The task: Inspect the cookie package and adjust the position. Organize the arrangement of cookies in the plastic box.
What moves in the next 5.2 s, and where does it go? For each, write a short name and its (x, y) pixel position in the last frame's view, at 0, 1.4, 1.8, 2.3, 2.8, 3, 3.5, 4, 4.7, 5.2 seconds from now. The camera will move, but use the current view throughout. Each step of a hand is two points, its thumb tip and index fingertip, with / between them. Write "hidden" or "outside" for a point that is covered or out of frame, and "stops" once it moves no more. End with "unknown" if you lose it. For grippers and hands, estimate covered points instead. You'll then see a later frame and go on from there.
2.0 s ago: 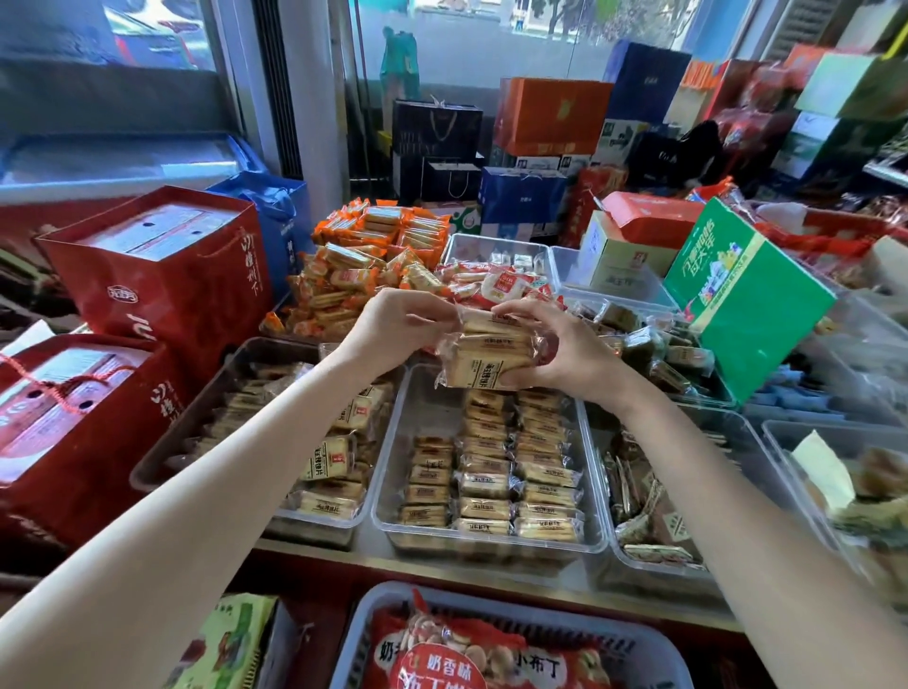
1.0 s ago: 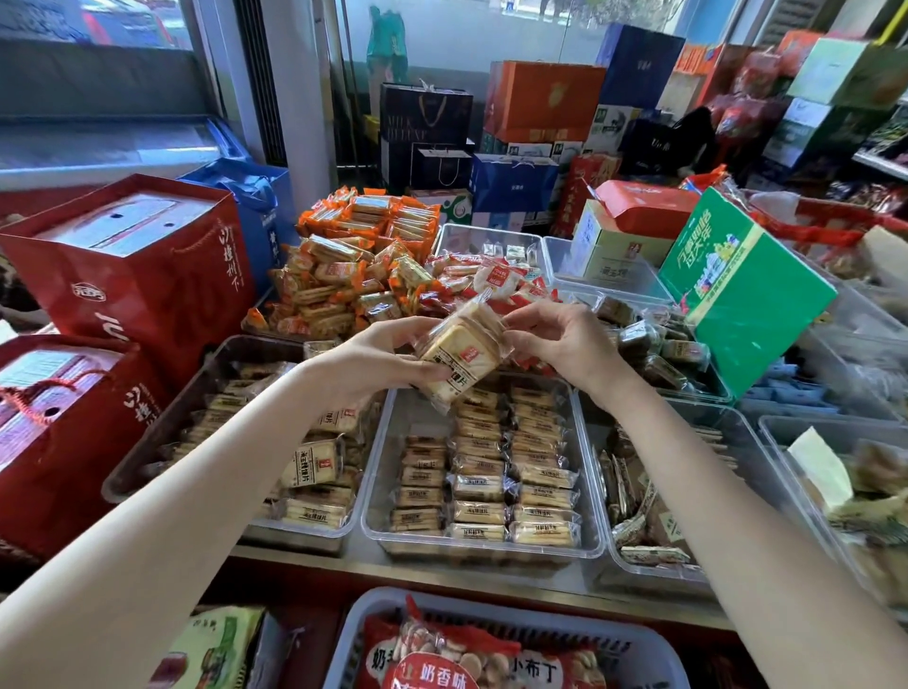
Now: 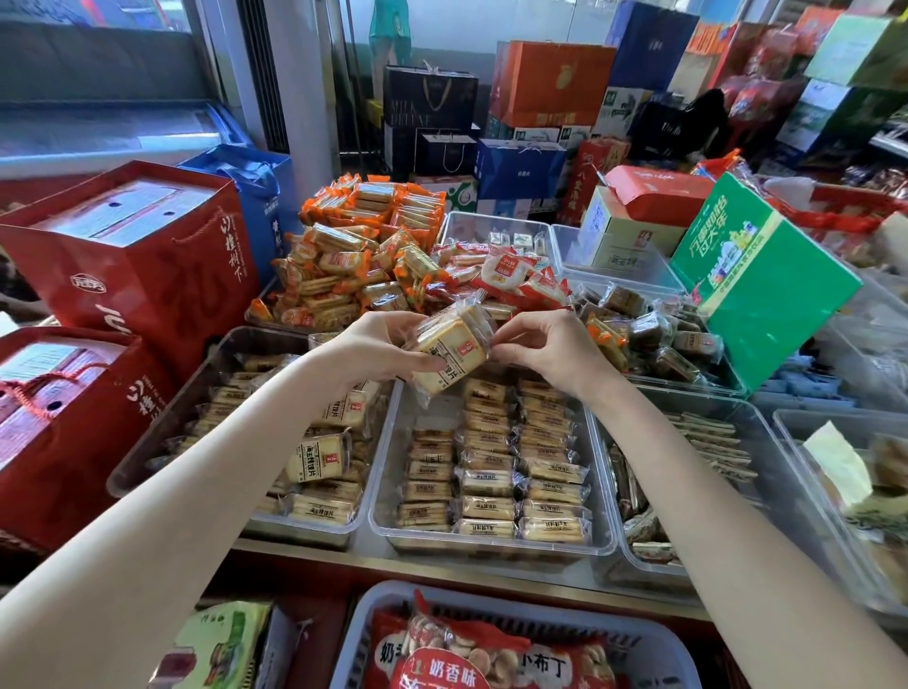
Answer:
stack of clear-wrapped cookie packs: (450, 348) (443, 344) (438, 353) (420, 377) (426, 376) (447, 401) (430, 417) stops
stack of clear-wrapped cookie packs: (431, 450) (431, 450) (431, 450) (431, 450) (431, 450) (431, 450) (431, 450) (427, 449) (434, 384) (471, 353)
left hand: (443, 367)/(445, 327) (432, 373)/(432, 325) (424, 381)/(427, 332) (412, 391)/(418, 343) (392, 366)/(397, 348) (398, 398)/(406, 370) (401, 404)/(407, 370) (399, 404)/(404, 371) (407, 365)/(420, 363) (435, 327)/(440, 331)
right hand: (488, 355)/(488, 343) (499, 328)/(503, 315) (482, 334)/(485, 331) (459, 344)/(463, 323) (428, 395)/(434, 361) (449, 413)/(451, 373) (444, 407)/(435, 392) (427, 446)/(425, 438) (438, 403)/(449, 367) (471, 354)/(477, 327)

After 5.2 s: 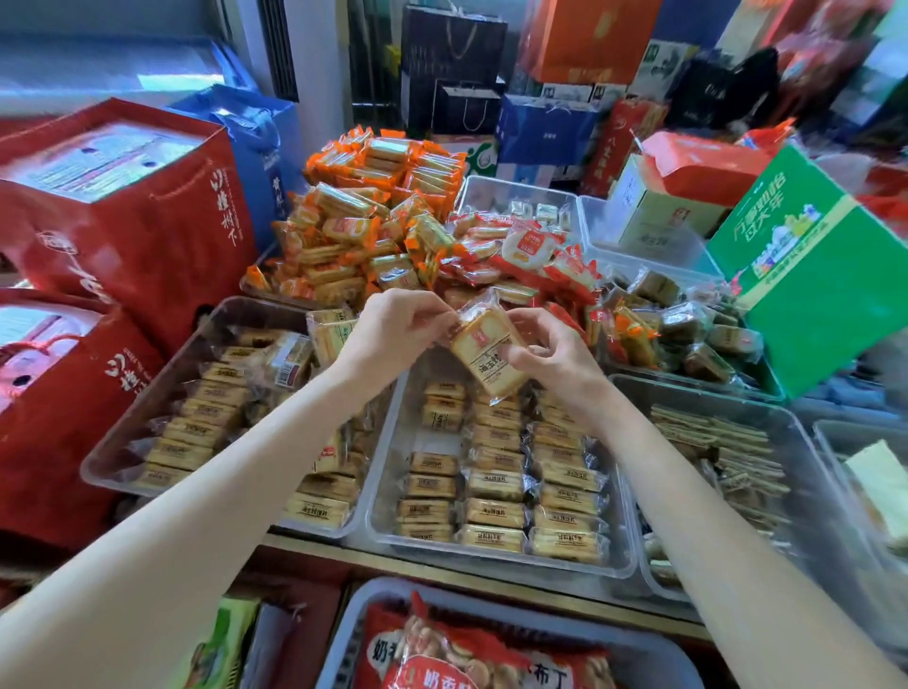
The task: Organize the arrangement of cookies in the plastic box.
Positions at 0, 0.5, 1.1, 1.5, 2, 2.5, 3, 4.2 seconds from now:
stack of clear-wrapped cookie packs: (490, 348) (503, 359) (513, 346) (522, 352) (507, 355) (478, 327) (474, 312) (474, 344)
left hand: (450, 316)/(455, 322) (484, 319)/(495, 311) (481, 290)/(485, 275) (477, 320)/(493, 296) (478, 376)/(491, 305) (443, 365)/(458, 292) (450, 348)/(453, 269) (462, 382)/(448, 331)
right hand: (491, 351)/(498, 318) (498, 369)/(513, 304) (524, 371)/(528, 294) (529, 365)/(533, 300) (535, 344)/(539, 286) (528, 328)/(525, 308) (532, 310)/(539, 307) (517, 327)/(529, 328)

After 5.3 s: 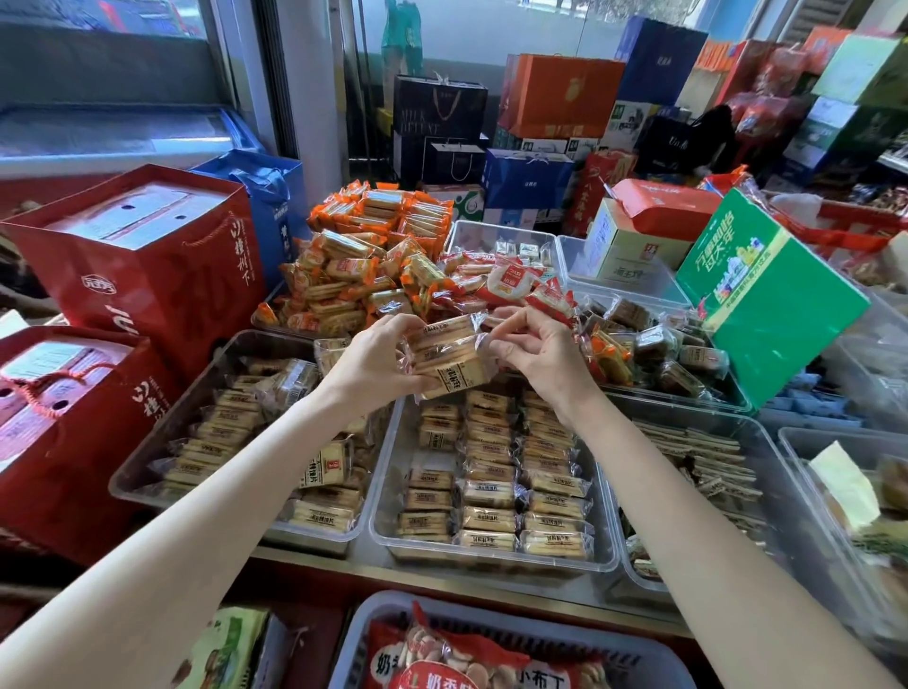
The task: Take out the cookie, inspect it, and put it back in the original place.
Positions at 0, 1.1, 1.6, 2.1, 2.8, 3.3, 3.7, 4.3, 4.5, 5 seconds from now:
stack of clear-wrapped cookie packs: (448, 355) (450, 427) (429, 443) (428, 446) (434, 451) stops
single clear-wrapped cookie pack: (431, 479) (431, 479) (431, 479) (431, 479) (426, 475) (437, 415) (455, 386) (763, 563) outside outside
left hand: (436, 380)/(424, 314) (390, 436)/(407, 404) (395, 446)/(407, 404) (396, 445)/(407, 405) (395, 446)/(406, 406) (421, 423)/(424, 393) (432, 391)/(438, 371) (691, 559)/(701, 527) (847, 676)/(850, 633) outside
right hand: (487, 343)/(492, 330) (447, 443)/(453, 399) (441, 436)/(436, 430) (442, 454)/(433, 433) (442, 467)/(438, 458) (452, 430)/(452, 413) (464, 406)/(468, 368) (788, 577)/(797, 571) outside outside

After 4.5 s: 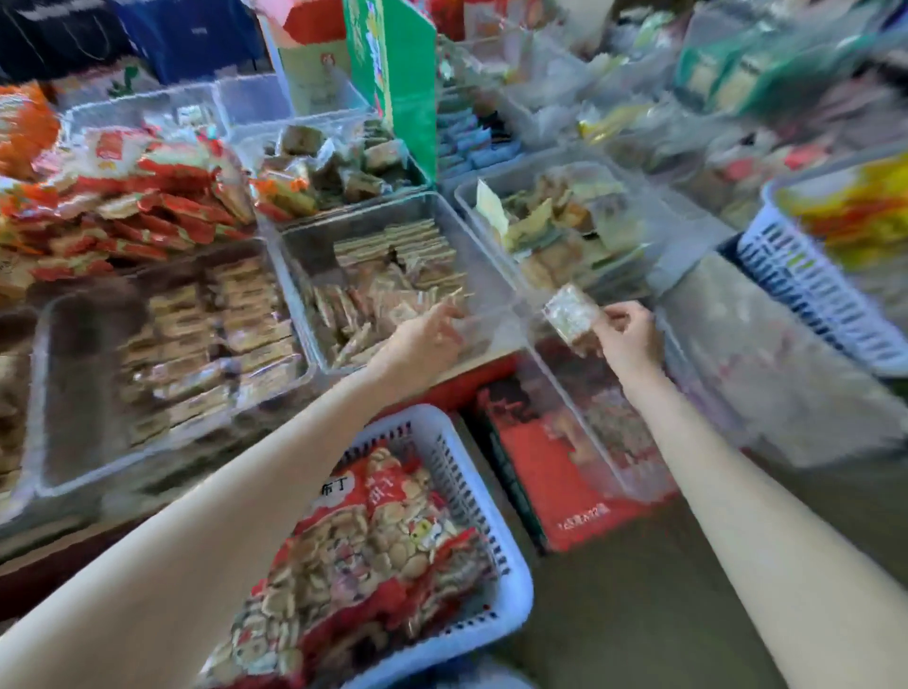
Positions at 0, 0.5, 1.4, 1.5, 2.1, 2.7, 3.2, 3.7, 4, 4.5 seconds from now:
single clear-wrapped cookie pack: (573, 315) (605, 412) hidden hidden hidden hidden hidden hidden hidden hidden
stack of clear-wrapped cookie packs: (141, 440) (141, 440) (141, 440) (141, 440) (127, 435) (83, 415) outside outside outside outside
left hand: (455, 346)/(459, 316) (500, 379)/(511, 350) (33, 467)/(31, 422) (24, 460)/(27, 412) (35, 462)/(39, 412) (14, 458)/(37, 413) outside outside outside outside
right hand: (586, 311)/(595, 317) (625, 391)/(617, 397) (108, 415)/(106, 405) (113, 418)/(105, 414) (143, 432)/(133, 415) (121, 433)/(91, 399) outside outside outside outside

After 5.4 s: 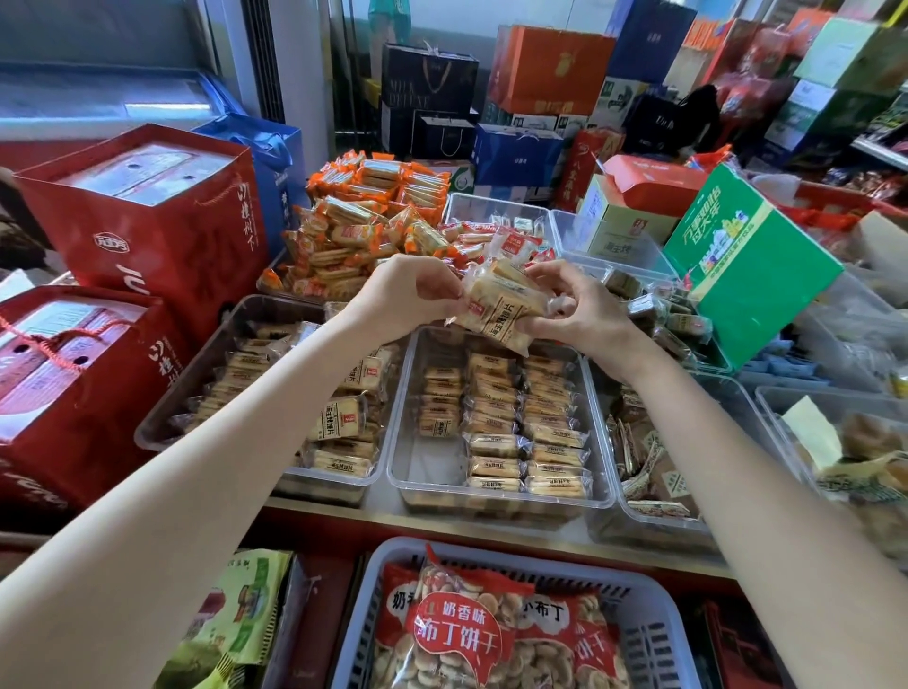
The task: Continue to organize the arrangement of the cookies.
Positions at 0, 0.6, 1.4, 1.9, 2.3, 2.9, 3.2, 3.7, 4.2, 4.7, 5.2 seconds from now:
stack of clear-wrapped cookie packs: (501, 304) (495, 322) (463, 315) (462, 303) (451, 306) (452, 301) (452, 300) (429, 371) (441, 418) (428, 427) (429, 422)
cookie pack with red logo: (338, 418) (338, 418) (338, 418) (338, 418) (338, 418) (338, 418) (338, 418) hidden hidden hidden (360, 418)
left hand: (464, 306)/(466, 297) (483, 336)/(489, 259) (437, 348)/(447, 286) (448, 331)/(442, 270) (438, 334)/(438, 267) (442, 327)/(434, 269) (439, 326)/(434, 271) (421, 401)/(430, 344) (394, 428)/(412, 385) (394, 433)/(409, 389) (349, 417)/(361, 386)
right hand: (512, 323)/(522, 275) (514, 340)/(506, 284) (508, 319)/(498, 308) (518, 287)/(524, 282) (482, 305)/(485, 298) (495, 315)/(485, 304) (492, 313)/(497, 308) (423, 401)/(427, 354) (445, 435)/(440, 398) (439, 434)/(435, 394) (389, 368)/(385, 349)

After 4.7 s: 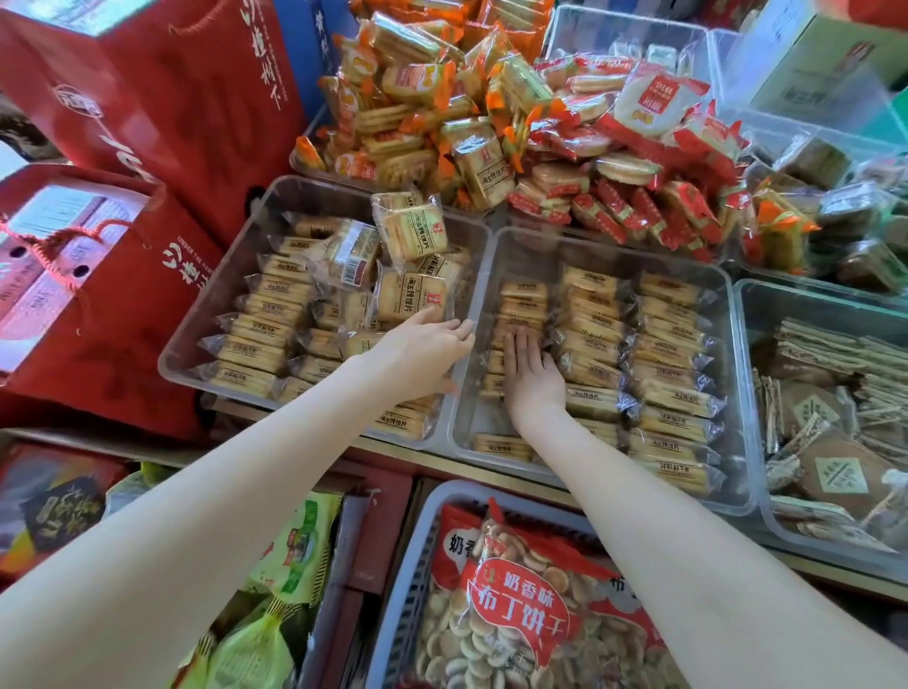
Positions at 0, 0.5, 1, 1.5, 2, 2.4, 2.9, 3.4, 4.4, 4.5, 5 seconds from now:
cookie packs with green and red label: (413, 230) (413, 230) (435, 280) (507, 384) (503, 409) (493, 410) (498, 409) stops
cookie pack with red logo: hidden (415, 356) (395, 360) (449, 294) (444, 297) (444, 297) (444, 297) (444, 297) (441, 302) (428, 309) (430, 280)
cookie pack with red logo: (411, 294) (411, 294) (411, 294) (411, 294) (411, 294) (411, 294) (411, 294) (411, 294) (387, 317) (385, 319) (379, 322)
left hand: (458, 380)/(481, 322) (401, 358)/(417, 318) (367, 349)/(371, 319) (441, 351)/(453, 319) (450, 395)/(479, 347) (451, 395)/(478, 350) (448, 394)/(474, 351) (445, 394)/(475, 350) (410, 321)/(421, 285) (395, 321)/(389, 277) (363, 353)/(371, 298)
right hand: (513, 373)/(513, 322) (455, 298)/(450, 267) (438, 311)/(443, 283) (527, 416)/(493, 355) (501, 410)/(479, 369) (507, 416)/(485, 372) (517, 413)/(510, 400) (530, 416)/(515, 410) (469, 293)/(475, 243) (449, 305)/(430, 251) (410, 281)/(432, 265)

